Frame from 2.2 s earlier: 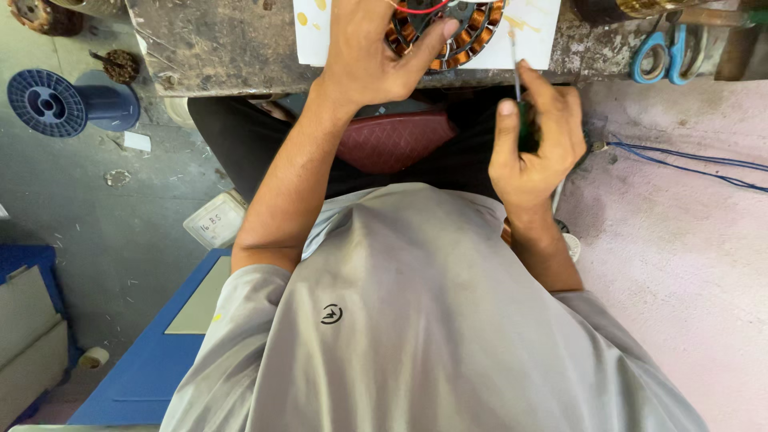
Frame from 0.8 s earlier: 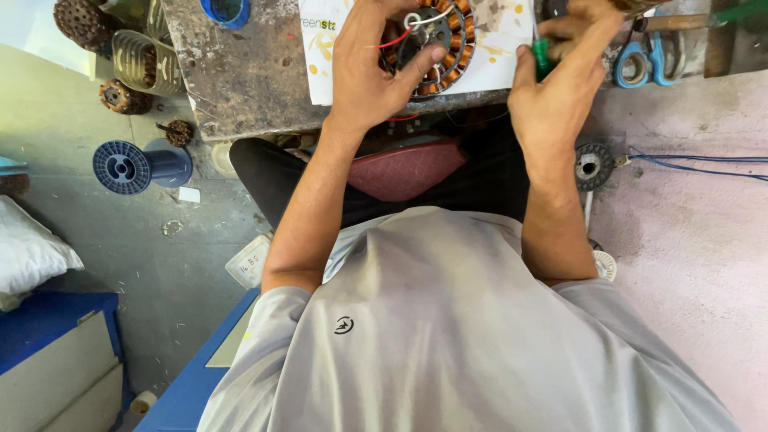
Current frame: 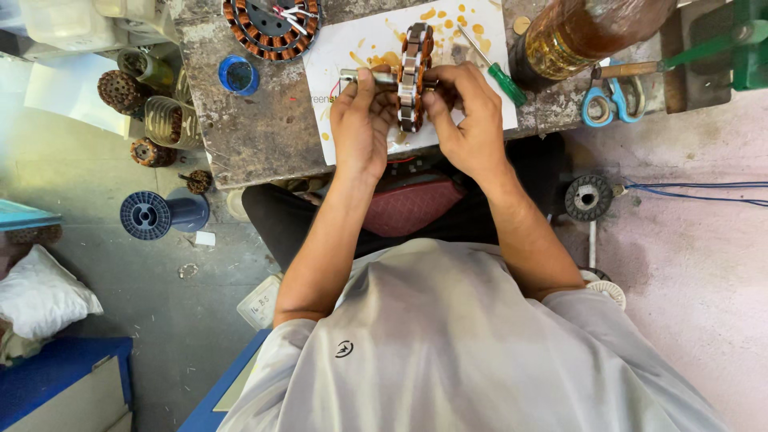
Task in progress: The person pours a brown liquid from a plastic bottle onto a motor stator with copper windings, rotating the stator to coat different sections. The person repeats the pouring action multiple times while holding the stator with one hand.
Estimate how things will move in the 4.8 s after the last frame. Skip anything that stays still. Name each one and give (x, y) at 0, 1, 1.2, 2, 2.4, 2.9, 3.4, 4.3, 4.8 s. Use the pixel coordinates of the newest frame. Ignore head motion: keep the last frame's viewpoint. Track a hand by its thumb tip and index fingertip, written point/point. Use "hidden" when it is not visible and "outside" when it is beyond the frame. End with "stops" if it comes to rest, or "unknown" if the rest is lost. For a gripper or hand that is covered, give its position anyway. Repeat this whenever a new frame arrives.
copper-wound stator with silver rim: (414, 78) (413, 96) (413, 93) (386, 85) (396, 87) (401, 86) (400, 82) (404, 76) (402, 73)
plastic bottle of brown liquid: (582, 34) (603, 10) (594, 1) (540, 65) (524, 56) (516, 71) (517, 66) (529, 64) (523, 57)
left hand: (362, 71)/(383, 72) (394, 148)/(438, 11) (394, 143)/(452, 6) (415, 138)/(347, 49) (420, 146)/(357, 61) (432, 129)/(358, 62) (436, 122)/(360, 53) (443, 123)/(356, 41) (442, 121)/(359, 39)
right hand: (432, 97)/(433, 79) (536, 14)/outside (531, 21)/outside (491, 103)/(578, 13) (476, 92)/outside (561, 84)/(561, 38) (566, 79)/(561, 35) (591, 80)/(581, 26) (593, 70)/(578, 18)

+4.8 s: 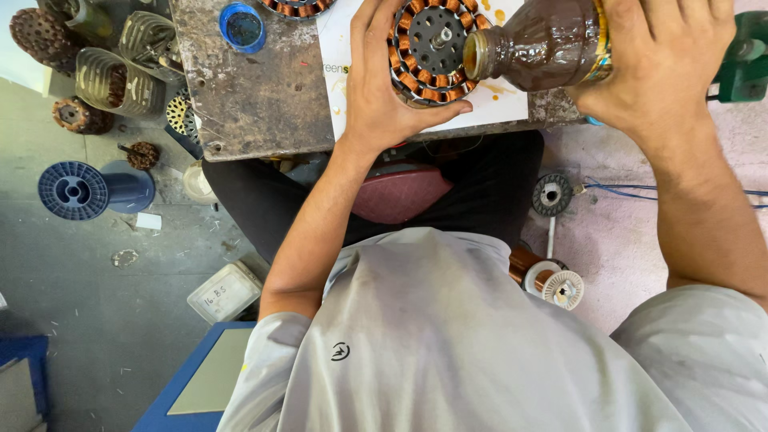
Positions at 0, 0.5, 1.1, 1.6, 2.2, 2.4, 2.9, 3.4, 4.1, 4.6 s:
copper-wound stator with silver rim: (437, 46) (436, 48) (437, 47) (435, 44) (431, 44) (431, 42) (427, 42) (423, 47) (426, 53) (425, 55)
plastic bottle of brown liquid: (552, 43) (566, 37) (564, 18) (550, 2) outside outside outside outside outside (501, 3)
right hand: (613, 63)/(616, 8) (621, 61)/(628, 6) (629, 46)/outside (622, 27)/outside (615, 13)/outside (614, 9)/outside outside outside outside (592, 11)/outside

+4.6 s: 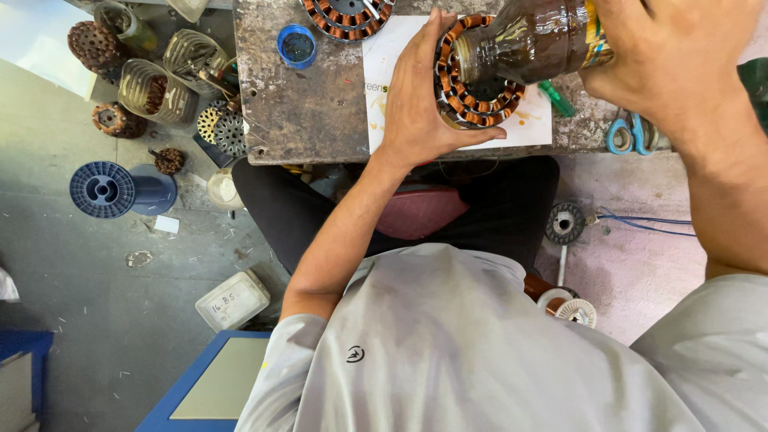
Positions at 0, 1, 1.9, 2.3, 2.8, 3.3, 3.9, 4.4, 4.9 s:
plastic bottle of brown liquid: (546, 38) (560, 66) (578, 75) (586, 79) (598, 90) (604, 85) (606, 88) (618, 70) (617, 62)
right hand: (630, 51)/(624, 7) (630, 91)/(618, 46) (642, 102)/(632, 53) (650, 107)/(641, 55) (660, 110)/(652, 57) (664, 106)/(658, 55) (667, 106)/(666, 63) (677, 100)/(675, 59) (678, 95)/(682, 59)

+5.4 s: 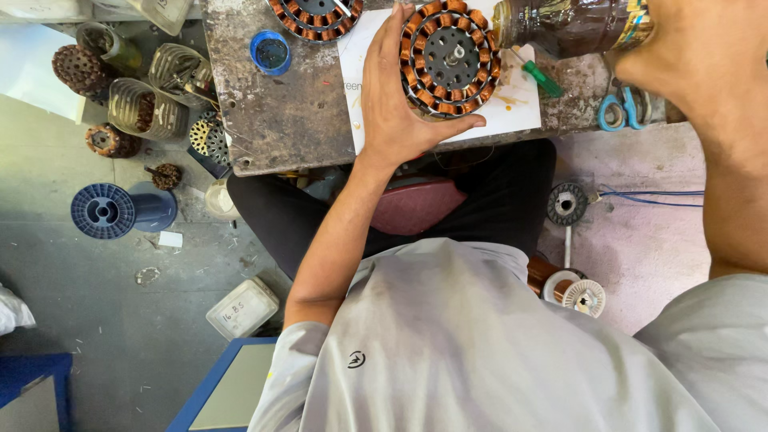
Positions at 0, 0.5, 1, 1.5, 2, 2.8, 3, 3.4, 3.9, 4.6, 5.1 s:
copper-wound stator with silver rim: (450, 59) (450, 62) (451, 64) (446, 64) (451, 62) (446, 67) (445, 68) (443, 67) (442, 71) (439, 68) (435, 63)
plastic bottle of brown liquid: (582, 22) (578, 16) (575, 13) (547, 0) outside outside outside outside (508, 8) (514, 32) (516, 36)
left hand: (483, 118)/(395, 14) (483, 125)/(402, 18) (484, 127)/(403, 20) (482, 126)/(399, 20) (480, 123)/(397, 15) (479, 127)/(394, 15) (479, 127)/(392, 13) (478, 127)/(387, 12) (477, 127)/(378, 13) (481, 127)/(383, 14) (482, 117)/(379, 6)
right hand: (639, 49)/(640, 20) (628, 40)/(633, 17) (621, 50)/(627, 21) (607, 19)/outside (612, 18)/outside (595, 9)/outside (592, 12)/outside (591, 12)/outside (581, 19)/outside (596, 49)/(593, 18) (595, 66)/(592, 33)

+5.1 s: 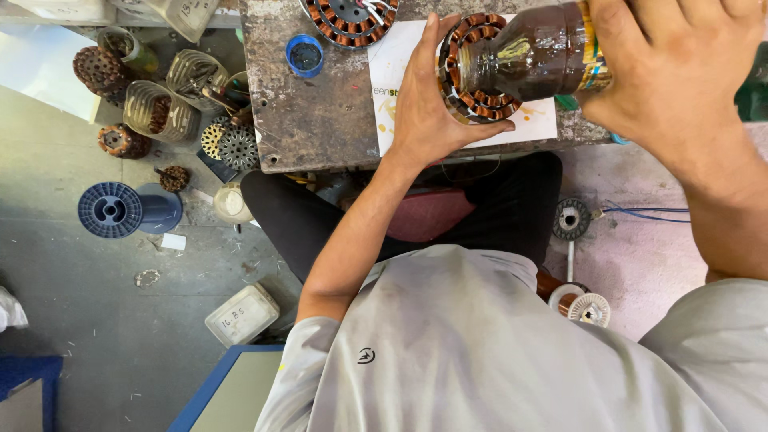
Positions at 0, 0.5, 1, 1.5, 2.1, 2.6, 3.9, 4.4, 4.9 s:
copper-wound stator with silver rim: (479, 70) (481, 63) (488, 67) (488, 70) (505, 61) (546, 26) (586, 49) stops
copper-wound stator with blue rim: (350, 14) (350, 14) (350, 14) (350, 14) (350, 14) (350, 14) hidden hidden (460, 91)
plastic bottle of brown liquid: (546, 52) (555, 80) (577, 95) (601, 84) (624, 82) (660, 154) (616, 118) (591, 124) (593, 124)
left hand: (511, 126)/(428, 15) (512, 121)/(432, 19) (518, 121)/(430, 21) (516, 125)/(434, 23) (527, 119)/(454, 9) (573, 70)/outside unknown
right hand: (621, 82)/(620, 51) (627, 105)/(625, 71) (642, 121)/(641, 85) (647, 119)/(648, 79) (622, 119)/(674, 63) (603, 186)/(656, 142) (569, 168)/(610, 111) (538, 161)/(595, 106) (536, 148)/(587, 106)

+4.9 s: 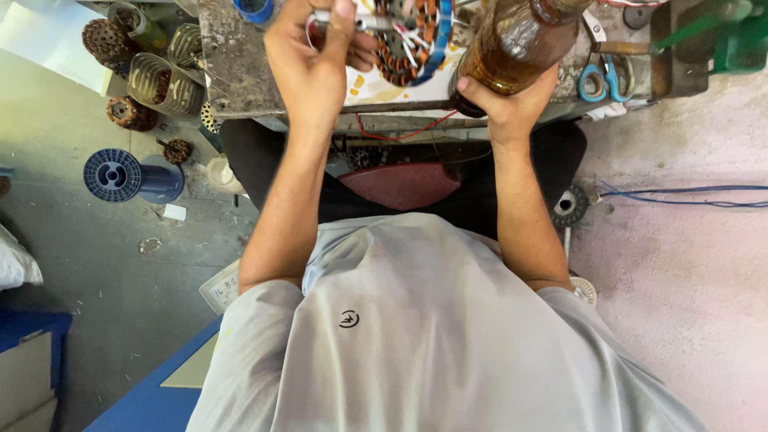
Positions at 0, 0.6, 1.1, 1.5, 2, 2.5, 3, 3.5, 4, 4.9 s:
copper-wound stator with blue rim: (414, 34) (405, 4) (406, 20) (408, 34) (385, 12) (414, 21) (436, 23) (438, 23) (427, 19) (425, 15)
plastic bottle of brown liquid: (518, 48) (540, 30) (545, 39) (538, 45) (518, 35) (510, 2) (503, 1) (499, 3) outside outside
left hand: (343, 9)/(350, 16) (373, 0)/outside unknown
right hand: (461, 77)/(514, 29) (476, 68)/(541, 15) (473, 81)/(528, 29) (475, 83)/(547, 31) (460, 82)/(527, 22) (546, 28)/outside (544, 30)/outside (552, 26)/outside (565, 15)/outside outside

